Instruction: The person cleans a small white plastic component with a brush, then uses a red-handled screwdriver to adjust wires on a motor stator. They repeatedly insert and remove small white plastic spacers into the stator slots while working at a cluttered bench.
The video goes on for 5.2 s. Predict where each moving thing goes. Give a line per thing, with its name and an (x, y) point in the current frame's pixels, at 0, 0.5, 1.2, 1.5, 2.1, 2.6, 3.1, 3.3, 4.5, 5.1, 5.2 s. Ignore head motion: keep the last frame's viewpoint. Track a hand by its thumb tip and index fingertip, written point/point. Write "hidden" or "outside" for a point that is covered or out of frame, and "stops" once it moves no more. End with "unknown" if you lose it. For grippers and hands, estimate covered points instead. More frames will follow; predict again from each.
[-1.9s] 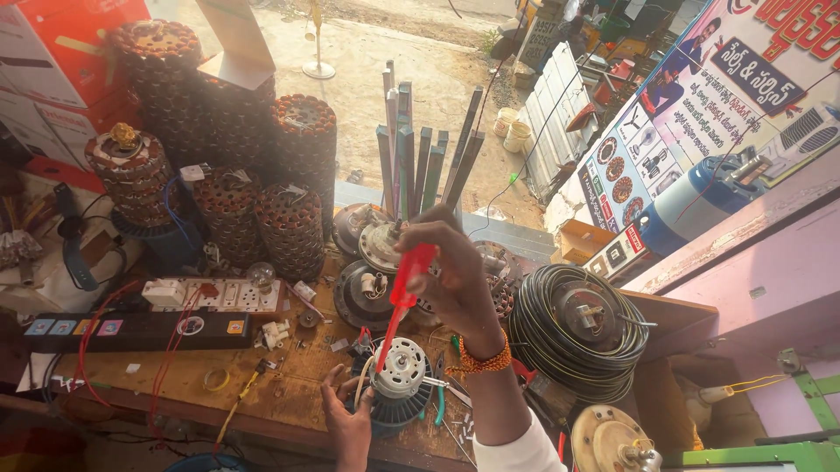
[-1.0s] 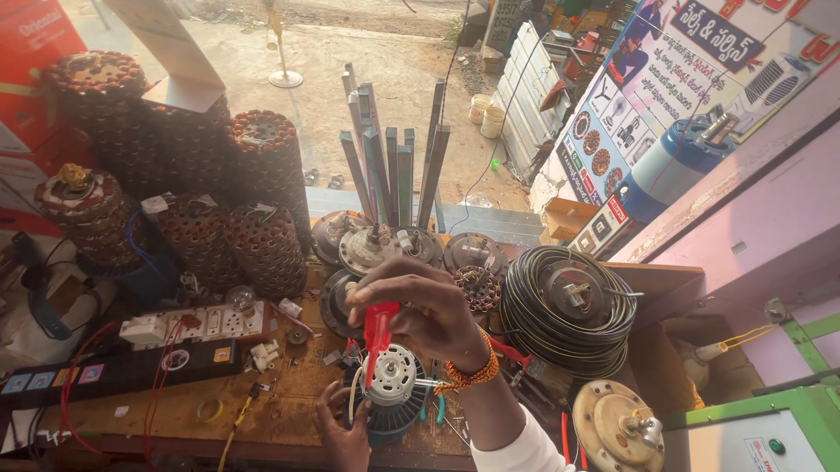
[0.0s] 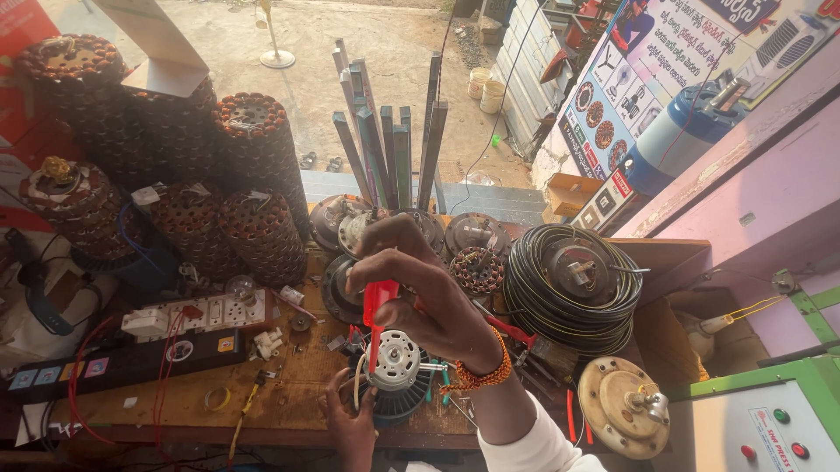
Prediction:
long red-handled screwdriver: (378, 315) (367, 336) (349, 327) (358, 342) (369, 326) (369, 341) (369, 355) (356, 330) (546, 248) (552, 253) (553, 256)
white fan motor with finned base and lead wire: (392, 368) (389, 375) (387, 366) (387, 367) (392, 364) (391, 365) (394, 366) (392, 366) (361, 346) (368, 340) (373, 340)
long thin metal bolt: hidden hidden hidden hidden hidden hidden hidden hidden (394, 363) (406, 361) (415, 359)
left hand: (375, 390)/(347, 371) (368, 389)/(348, 374) (368, 382)/(360, 374) (369, 380)/(362, 376) (371, 379)/(364, 378) (372, 380)/(365, 379) (374, 380)/(365, 377) (375, 384)/(367, 381) (356, 396)/(361, 402) (374, 428)/(370, 433) (361, 462)/(352, 461)
right hand: (387, 317)/(358, 297) (380, 340)/(348, 314) (366, 320)/(337, 290) (357, 328)/(336, 302) (366, 323)/(346, 285) (382, 340)/(344, 317) (403, 337)/(354, 323) (362, 342)/(334, 304) (632, 175)/(611, 180) (633, 190)/(612, 194) (638, 200)/(620, 203)

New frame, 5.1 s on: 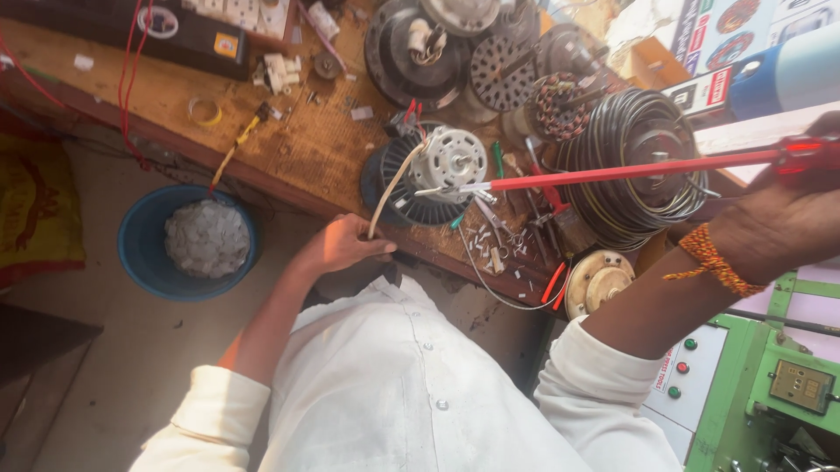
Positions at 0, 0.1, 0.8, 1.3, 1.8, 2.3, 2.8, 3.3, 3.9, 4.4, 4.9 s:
long red-handled screwdriver: (682, 167) (671, 167) (690, 207) (655, 209) (556, 293) (489, 294) (532, 276) (520, 291) (514, 293) (511, 282) (532, 290)
white fan motor with finned base and lead wire: (444, 167) (442, 166) (452, 183) stops
long thin metal bolt: (437, 190) (442, 190) (471, 232) (451, 223) (406, 229) (401, 234) (385, 200) (417, 222) (429, 230) (432, 225) (442, 236)
left hand: (390, 248)/(381, 248) (360, 267)/(347, 259) (224, 281)/(233, 284) (437, 195)/(438, 222) (419, 207)/(428, 218) (416, 214)/(426, 229) (401, 210)/(418, 221) (427, 222)/(441, 205) (445, 237)/(454, 224) (458, 239)/(463, 222) (485, 278)/(487, 217)
right hand: outside outside/(823, 155) outside (825, 215)/(839, 198) (521, 296)/(535, 267) (439, 268)/(449, 245) (506, 242)/(510, 244) (478, 258)/(502, 252) (481, 260)/(498, 258) (482, 250)/(496, 243) (496, 266)/(504, 259)

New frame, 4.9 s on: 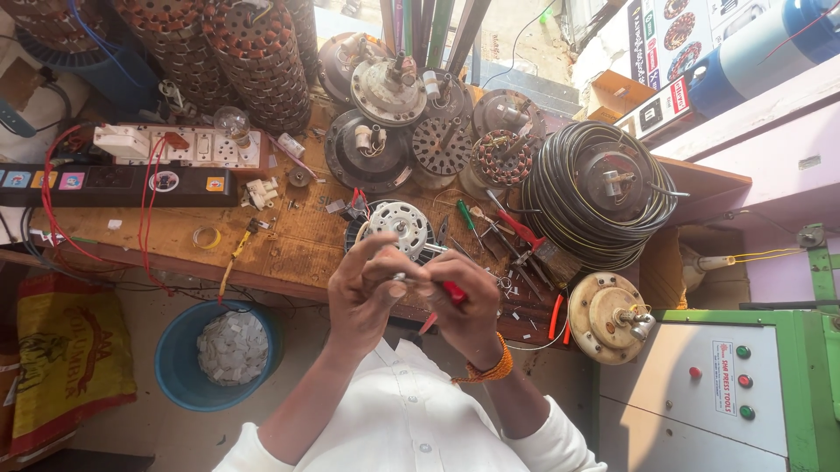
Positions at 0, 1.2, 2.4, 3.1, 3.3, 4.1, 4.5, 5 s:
long red-handled screwdriver: (450, 296) (457, 286) (678, 338) (559, 235) (548, 232) (568, 235) (571, 240) (574, 238)
long thin metal bolt: (400, 277) (400, 252) hidden (297, 249) stops
left hand: (396, 290)/(392, 242) (389, 250)/(395, 199) (310, 229)/(304, 225) (403, 273)/(373, 238) (408, 271)/(382, 231) stops
right hand: (414, 282)/(420, 275) (421, 266)/(418, 265) outside (770, 193)/(715, 188) (746, 172)/(700, 169) (756, 177)/(721, 181) (746, 188)/(704, 204) (751, 186)/(710, 199)

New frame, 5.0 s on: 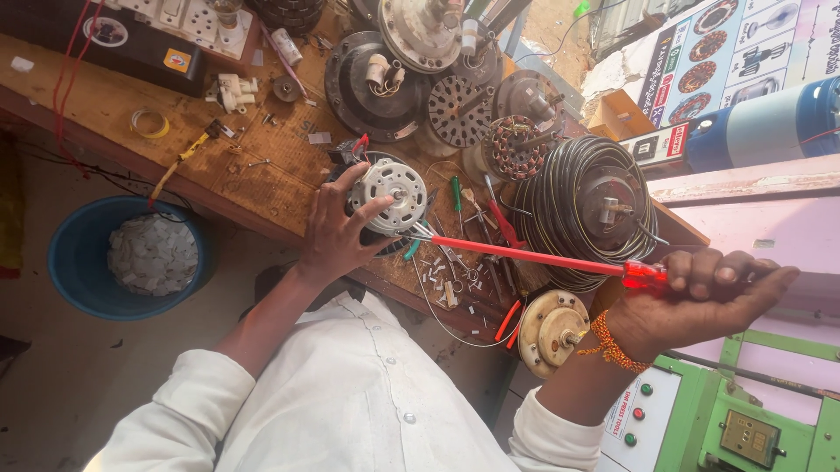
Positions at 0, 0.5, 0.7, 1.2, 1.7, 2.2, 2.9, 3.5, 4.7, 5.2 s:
long red-handled screwdriver: (593, 266) (578, 239) (536, 235) (577, 268) (551, 254) (549, 219) (509, 230) (510, 266) (602, 364) (615, 377)
white fan motor with finned base and lead wire: (388, 199) (388, 197) (385, 206) (401, 212) (399, 217) (399, 214) (381, 225) (387, 229) (368, 231) (373, 232)
left hand: (397, 238)/(389, 198) (401, 238)/(388, 195) (406, 242)/(387, 203) (401, 243)/(392, 210) (391, 253)/(395, 211) (385, 255)/(398, 214) (373, 278)/(349, 272) (363, 278)/(353, 273) (376, 277)/(362, 269) (384, 276)/(370, 276)
right hand: (799, 280)/(749, 276) (681, 201)/(733, 186) (713, 250)/(667, 152) (832, 343)/(770, 300) outside/(751, 304) (766, 210)/(707, 164) (746, 192)/(666, 116) (733, 217)/(685, 131) (686, 372)/(615, 244) (671, 344)/(629, 263)

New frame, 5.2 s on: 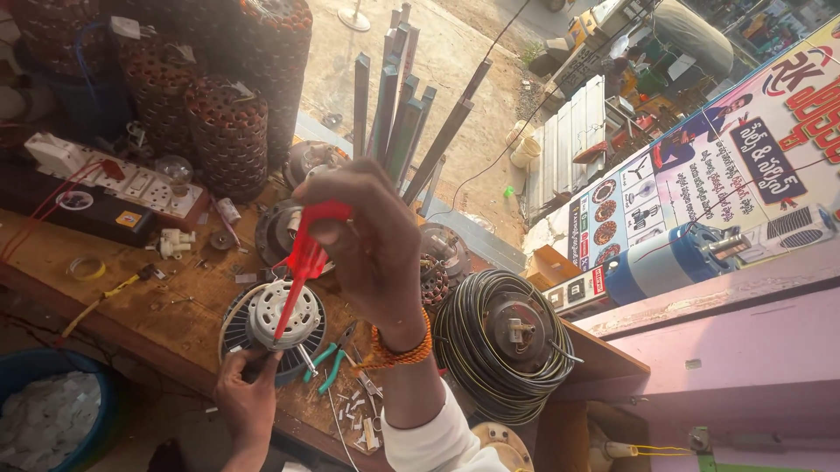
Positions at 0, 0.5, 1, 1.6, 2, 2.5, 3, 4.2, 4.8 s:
long red-handled screwdriver: (304, 262) (299, 288) (284, 284) (252, 254) (255, 258) (215, 307) (255, 271) (249, 262) (260, 260)
white fan motor with finned base and lead wire: (281, 319) (284, 313) (289, 308) (285, 308) (283, 298) (305, 290) (311, 287) stops
left hand: (279, 353)/(266, 355) (276, 350)/(266, 350) (280, 347)/(270, 349) (278, 345)/(267, 348) (272, 341)/(256, 342) (284, 338)/(269, 338) (284, 336)/(271, 335) (278, 330)/(266, 335) (278, 328)/(268, 335)
right hand: (316, 220)/(303, 185) (278, 252)/(301, 209) (275, 236)/(294, 206) (220, 253)/(230, 184) (289, 197)/(285, 168) (272, 267)/(268, 203) (323, 221)/(311, 175) (309, 230)/(310, 174) (333, 205)/(329, 160)

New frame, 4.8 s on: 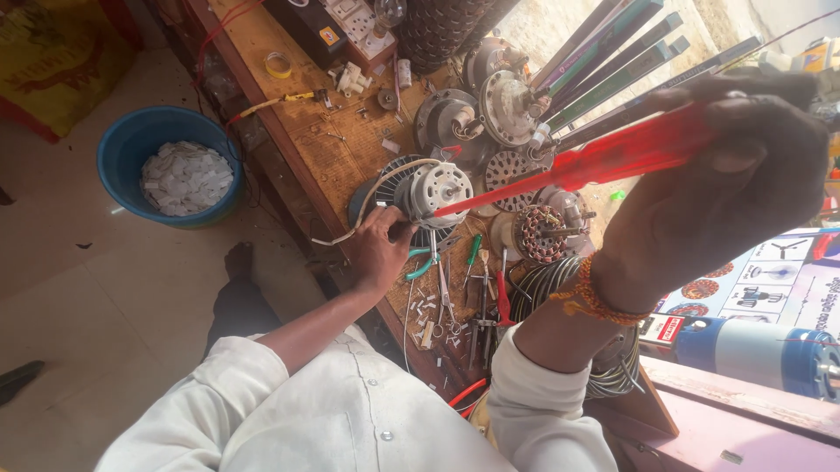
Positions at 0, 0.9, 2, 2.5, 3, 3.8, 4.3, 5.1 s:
long red-handled screwdriver: (562, 173) (560, 159) (645, 193) (673, 214) (660, 281) (515, 259) (512, 246) (553, 304)
long thin metal bolt: hidden hidden (433, 224) (435, 222) (416, 233) (491, 203) (490, 197) (524, 247)
left hand: (417, 223)/(406, 224) (415, 227)/(404, 224) (404, 225)/(398, 229) (422, 222)/(419, 223) (410, 209)/(415, 214) (476, 204)/(484, 214) (475, 193)/(488, 201) (499, 244)/(504, 251)
right hand: (763, 168)/(730, 105) (739, 160)/(728, 93) outside/(831, 152) outside/(836, 204) (833, 323)/(768, 304) (493, 235)/(504, 209) (486, 227)/(501, 213) (536, 264)/(551, 260)

